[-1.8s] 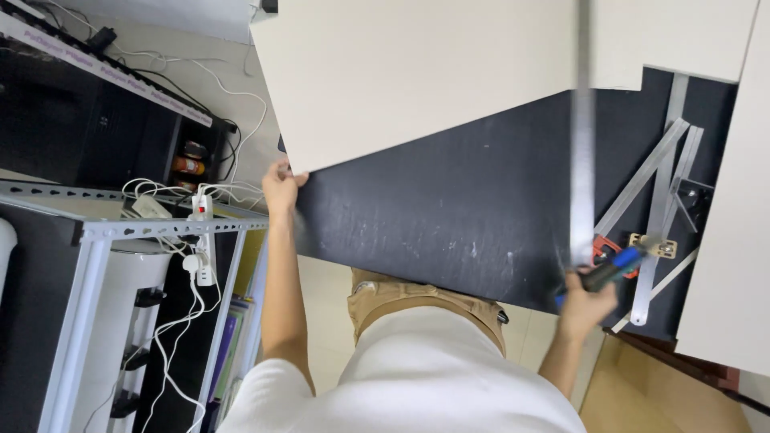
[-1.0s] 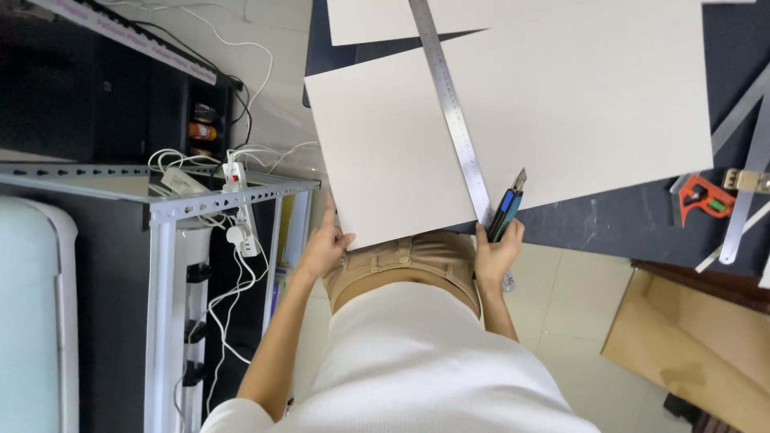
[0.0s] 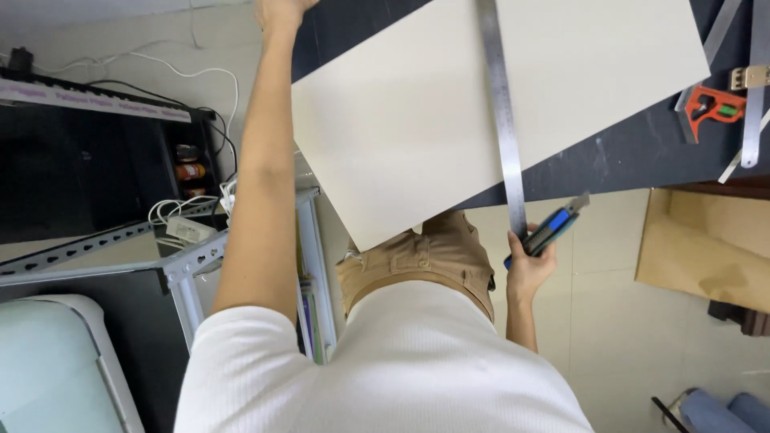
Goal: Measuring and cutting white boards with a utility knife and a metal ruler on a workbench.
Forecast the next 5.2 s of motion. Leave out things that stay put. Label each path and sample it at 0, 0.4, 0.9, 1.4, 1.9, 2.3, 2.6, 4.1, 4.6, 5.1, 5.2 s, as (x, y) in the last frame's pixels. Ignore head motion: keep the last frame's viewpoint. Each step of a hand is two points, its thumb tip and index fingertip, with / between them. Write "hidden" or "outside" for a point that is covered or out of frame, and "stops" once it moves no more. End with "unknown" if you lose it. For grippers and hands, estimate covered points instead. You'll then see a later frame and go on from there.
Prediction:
long steel ruler: (505, 126) (444, 138) (456, 166) (459, 169) (462, 160) (459, 153) stops
blue and black utility knife: (550, 229) (519, 210) (496, 191) (492, 203) (492, 200) (499, 204) stops
left hand: (322, 17)/outside (425, 127)/(402, 84) (450, 162)/(411, 87) (450, 160)/(412, 87) (459, 168)/(420, 94) (461, 167)/(421, 92) (461, 165)/(425, 88) (460, 167)/(446, 95) (460, 167)/(446, 95) (459, 166)/(428, 90) (458, 167)/(428, 91)
right hand: (512, 234)/(528, 228) (490, 226)/(500, 219) (501, 216)/(502, 185) (502, 229)/(500, 199) (514, 235)/(499, 194) (514, 234)/(498, 194) (516, 235)/(498, 194) stops

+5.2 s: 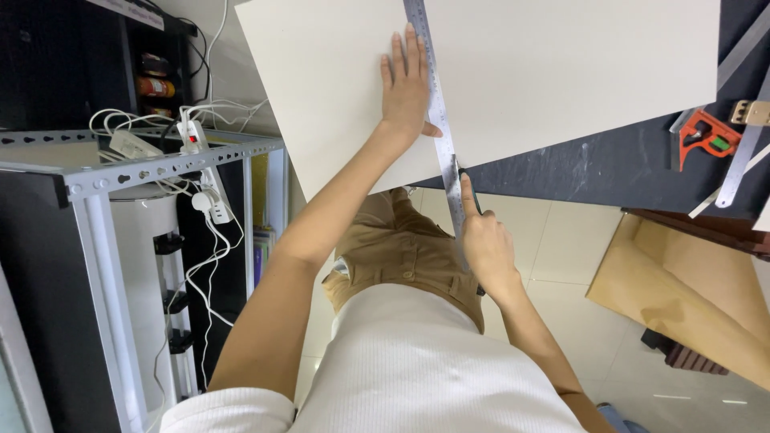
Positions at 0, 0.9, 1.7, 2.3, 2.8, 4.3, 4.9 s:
long steel ruler: (442, 125) (442, 125) (442, 125) (442, 125) (442, 125) (442, 125) (436, 87)
blue and black utility knife: (467, 186) (442, 30) outside (472, 206) outside outside (485, 216)
left hand: (436, 138)/(420, 42) (442, 137)/(424, 40) (441, 140)/(424, 44) (438, 140)/(420, 41) (441, 141)/(422, 43) (441, 140)/(424, 43) (349, 127)/(268, 100)
right hand: (479, 229)/(468, 178) (439, 68)/(437, 18) (429, 16)/outside (492, 239)/(473, 196) (442, 7)/outside (430, 24)/outside (458, 245)/(479, 234)

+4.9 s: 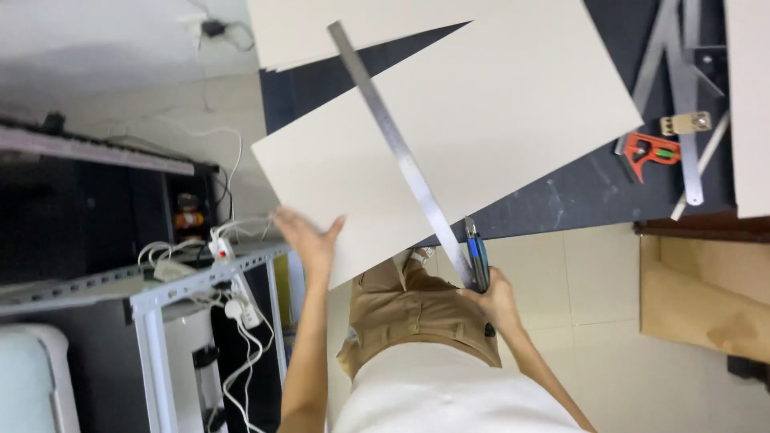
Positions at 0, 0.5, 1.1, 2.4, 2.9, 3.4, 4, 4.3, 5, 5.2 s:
long steel ruler: (407, 162) (528, 130) (578, 146) (529, 147) (411, 177) (415, 196) (428, 205) (432, 206) (426, 185) (426, 189)
blue and black utility knife: (476, 256) (580, 250) (604, 262) (575, 257) (493, 248) (487, 230) (458, 224) stops
white board: (451, 132) (451, 132) (493, 104) (526, 97) (440, 138) (447, 149) stops
squarish white board piece: hidden (300, 153) (441, 47) hidden hidden hidden hidden hidden hidden hidden
left hand: (340, 208)/(273, 202) (269, 196)/(249, 188) (400, 80)/(361, 74) (428, 100)/(414, 99) (376, 153)/(354, 132) (398, 174)/(371, 119) (419, 195)/(384, 136) (423, 195)/(387, 139) (430, 196)/(388, 129) (430, 196)/(389, 129)
right hand: (460, 289)/(477, 274) (536, 266)/(548, 260) (560, 272)/(573, 267) (535, 269)/(549, 263) (469, 270)/(478, 260) (474, 250)/(484, 244) (469, 250)/(465, 219) (472, 250)/(462, 219) (479, 263)/(461, 222) (471, 265)/(460, 221)

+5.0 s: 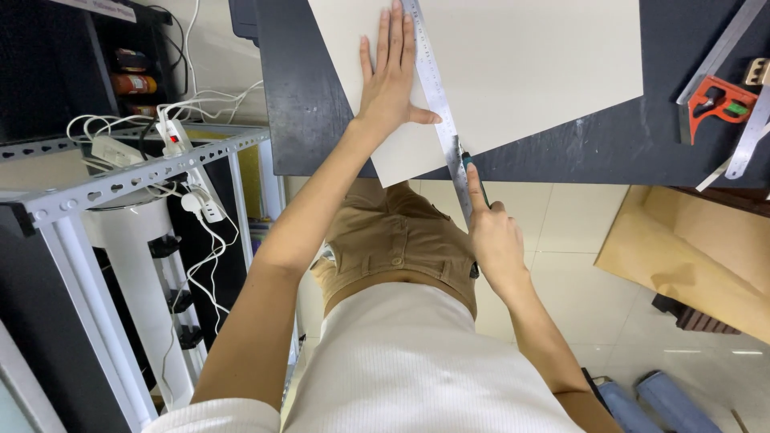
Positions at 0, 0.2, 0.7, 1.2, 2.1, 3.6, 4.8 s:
blue and black utility knife: (470, 171) (469, 172) (471, 172) (476, 141) (445, 108) outside outside
right hand: (483, 221)/(474, 170) (473, 221)/(473, 169) (482, 221)/(474, 169) (493, 155)/(476, 120) (467, 156)/(445, 96) (452, 44)/outside outside

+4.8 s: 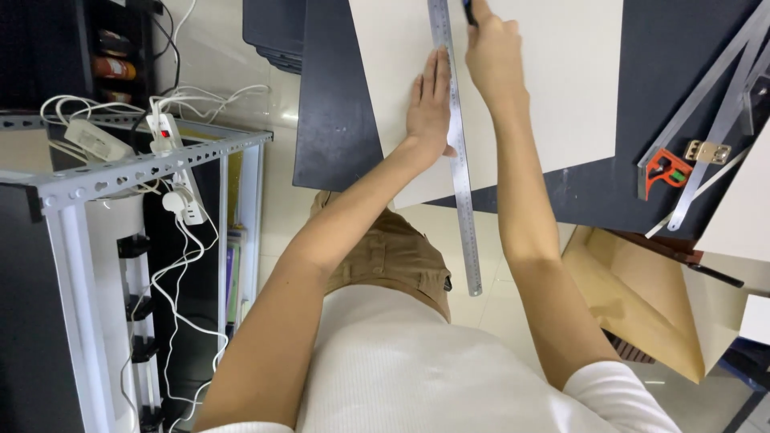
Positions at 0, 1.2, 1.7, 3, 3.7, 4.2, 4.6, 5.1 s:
long steel ruler: (457, 147) (459, 93) (741, 147) (731, 32) (705, 51) (717, 38) (719, 35) (608, 142)
blue and black utility knife: (469, 12) (517, 220) (655, 267) (713, 184) (710, 179) (715, 178) (711, 177) (663, 163)
white board: (493, 84) (493, 84) (493, 84) outside outside outside outside outside
squarish white board piece: hidden outside outside outside outside outside outside (633, 48)
narrow white board piece: hidden hidden (474, 57) (731, 100) stops
left hand: (447, 157)/(451, 60) (380, 56)/outside outside outside outside outside outside outside
right hand: (484, 32)/outside (469, 224)/(488, 223) (601, 237)/(619, 250) (649, 174)/(677, 179) (655, 172)/(681, 176) (651, 170)/(680, 174) (652, 172)/(678, 173) (613, 169)/(636, 164)

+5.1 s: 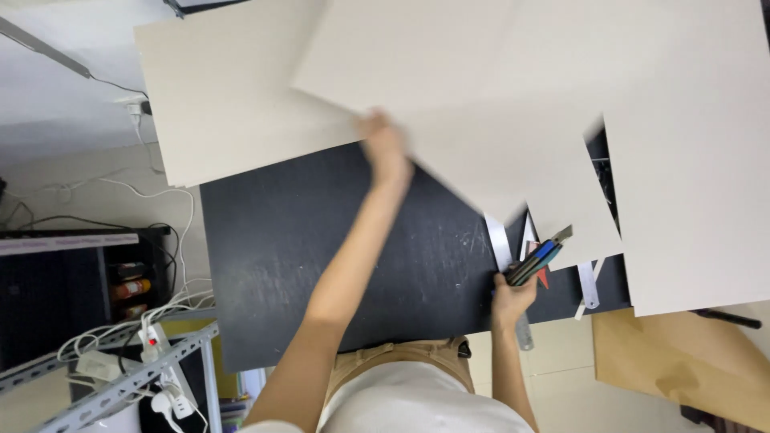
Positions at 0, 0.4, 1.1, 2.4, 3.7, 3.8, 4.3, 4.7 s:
long steel ruler: (499, 247) (480, 188) (471, 186) (335, 287) (362, 289) (362, 287) (347, 277) (345, 275)
blue and black utility knife: (537, 259) (531, 260) (524, 261) (405, 304) (392, 310) stops
white board: (439, 72) (633, 77) (576, 182) stops
squarish white board piece: (517, 150) (648, 151) hidden hidden hidden hidden hidden hidden
large white board: (247, 90) (247, 90) (298, 127) (221, 395) (286, 295) stops
left hand: (376, 116)/(367, 109) (576, 108)/(568, 94) (209, 162)/(174, 170) (321, 309)/(272, 290) (357, 286)/(298, 245) (359, 285)/(296, 244) (359, 287)/(311, 241) (358, 289)/(313, 243)
right hand: (500, 275)/(515, 266) (494, 278)/(506, 273) (490, 279)/(502, 271) (394, 327)/(401, 318) (429, 330)/(392, 308) stops

